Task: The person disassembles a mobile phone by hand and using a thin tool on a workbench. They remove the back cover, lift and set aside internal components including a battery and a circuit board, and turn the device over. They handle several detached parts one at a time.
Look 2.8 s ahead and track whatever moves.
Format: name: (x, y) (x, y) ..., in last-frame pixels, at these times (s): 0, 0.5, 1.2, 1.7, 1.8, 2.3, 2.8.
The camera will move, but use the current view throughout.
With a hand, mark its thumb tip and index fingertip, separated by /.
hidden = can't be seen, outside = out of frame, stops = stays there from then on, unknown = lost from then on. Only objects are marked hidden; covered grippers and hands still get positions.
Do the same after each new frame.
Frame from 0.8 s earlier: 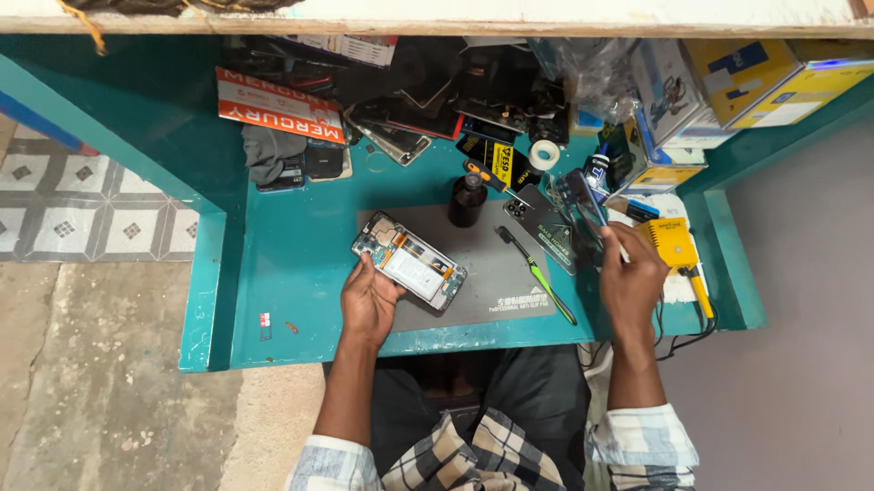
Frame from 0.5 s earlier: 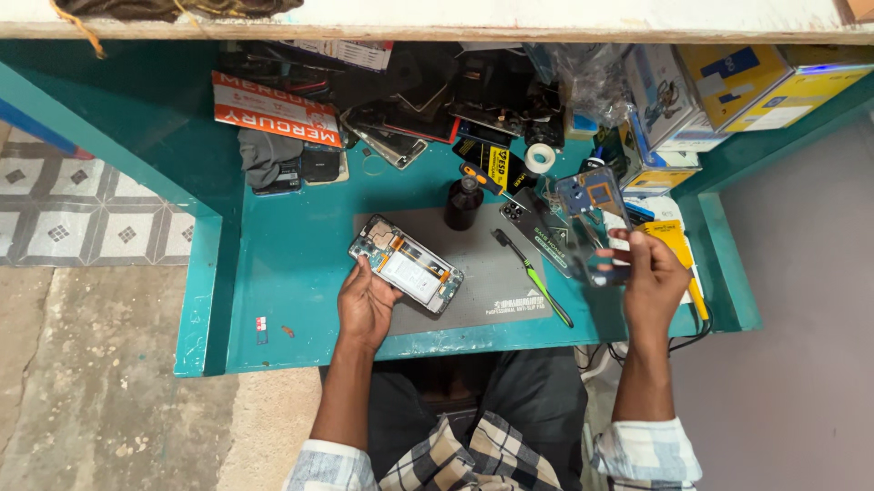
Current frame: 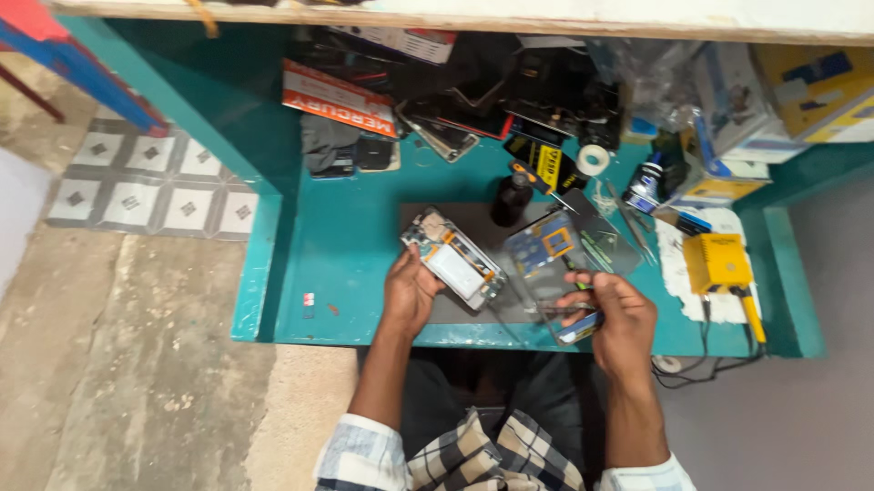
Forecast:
phone midframe with blue panel and orange coil: (553, 276) (468, 258) (461, 264) stops
left hand: (411, 245)/(434, 234) (415, 241)/(446, 235) (430, 250)/(446, 241) (422, 244)/(445, 240) (419, 243)/(445, 239) (409, 243)/(450, 239) (426, 247)/(444, 241)
right hand: (603, 278)/(581, 279) (505, 249)/(489, 257) (486, 261)/(490, 247) (456, 304)/(479, 245) stops

